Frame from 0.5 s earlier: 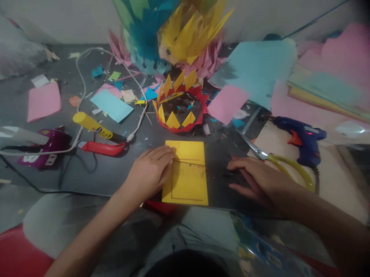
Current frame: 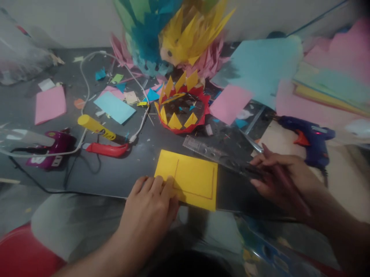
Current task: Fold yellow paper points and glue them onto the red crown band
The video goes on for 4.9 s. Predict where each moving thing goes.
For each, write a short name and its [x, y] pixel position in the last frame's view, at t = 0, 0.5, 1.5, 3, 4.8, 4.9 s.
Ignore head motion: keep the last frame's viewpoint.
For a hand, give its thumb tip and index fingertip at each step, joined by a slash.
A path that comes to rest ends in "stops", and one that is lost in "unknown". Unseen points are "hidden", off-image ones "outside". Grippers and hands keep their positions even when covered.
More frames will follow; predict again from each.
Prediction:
dark red pen: hidden hidden [257, 182] [205, 160] hidden [327, 177]
left hand: [173, 191]/[174, 180] [202, 193]/[203, 177] [201, 193]/[204, 177] [201, 193]/[204, 177] [206, 144]/[216, 137] [212, 136]/[217, 134]

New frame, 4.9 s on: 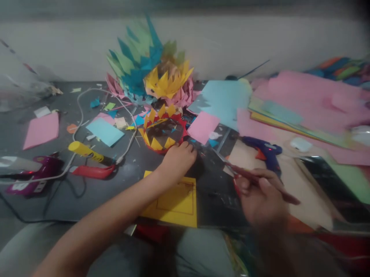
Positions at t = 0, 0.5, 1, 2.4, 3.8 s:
yellow paper sheet: [173, 200] [173, 200] [173, 200] [176, 192] [177, 186]
dark red pen: [266, 185] [251, 193] [236, 204] [197, 155] hidden
translucent pen cap: [189, 147] [199, 163] [200, 185] hidden hidden
red and yellow handled scissors: [232, 171] [232, 171] [232, 171] [232, 171] [244, 170]
left hand: [188, 155]/[193, 153] [195, 155]/[197, 152] [194, 181]/[192, 175] [167, 208]/[168, 176] [145, 213]/[153, 186]
right hand: [255, 176]/[254, 177] [247, 189]/[243, 186] [231, 202]/[227, 199] [211, 197]/[209, 187] [254, 183]/[260, 174]

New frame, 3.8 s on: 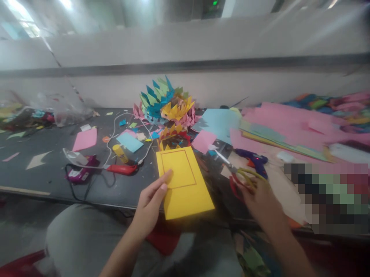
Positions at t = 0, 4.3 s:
yellow paper sheet: [184, 182] [177, 202]
red and yellow handled scissors: [237, 174] [207, 220]
left hand: [166, 183]/[169, 173] [167, 226]/[188, 208]
right hand: [242, 180]/[248, 175] [196, 225]/[194, 220]

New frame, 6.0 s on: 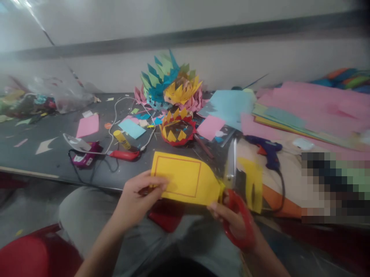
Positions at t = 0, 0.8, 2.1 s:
yellow paper sheet: [184, 179] [172, 162] [178, 169]
red and yellow handled scissors: hidden [217, 217] [206, 211]
left hand: [163, 186]/[167, 181] [166, 179]/[163, 168] [171, 185]/[174, 176]

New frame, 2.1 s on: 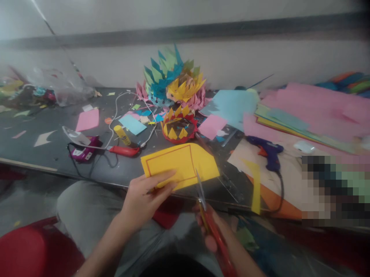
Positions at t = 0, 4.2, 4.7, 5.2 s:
yellow paper sheet: [179, 166] [180, 182] [181, 184] [177, 182]
red and yellow handled scissors: [205, 209] [207, 212] [208, 211] [215, 206]
left hand: [171, 183]/[175, 173] [178, 198]/[184, 190] [179, 201]/[185, 191] [176, 197]/[180, 187]
right hand: [208, 202]/[194, 214] [204, 199]/[196, 218] [205, 198]/[198, 219] [209, 212]/[200, 211]

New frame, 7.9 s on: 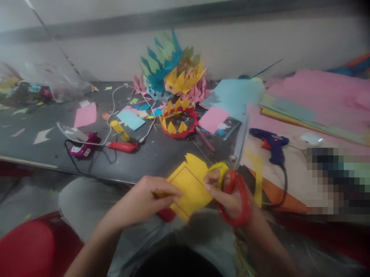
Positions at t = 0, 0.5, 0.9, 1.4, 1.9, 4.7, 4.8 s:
yellow paper sheet: [188, 185] [187, 176] [175, 152] [181, 152] [179, 153] [189, 174] [189, 174]
red and yellow handled scissors: [232, 173] [235, 180] [216, 207] [209, 199] [207, 198] [211, 203] hidden
left hand: [174, 196]/[183, 195] [184, 186]/[192, 182] [180, 168]/[179, 158] [185, 167]/[187, 158] [182, 169]/[184, 160] [191, 191]/[195, 182] [191, 191]/[194, 182]
right hand: [204, 185]/[212, 179] [203, 185]/[213, 183] [225, 226]/[199, 209] [200, 207]/[194, 201] [203, 202]/[196, 203] [197, 205]/[198, 203] unknown

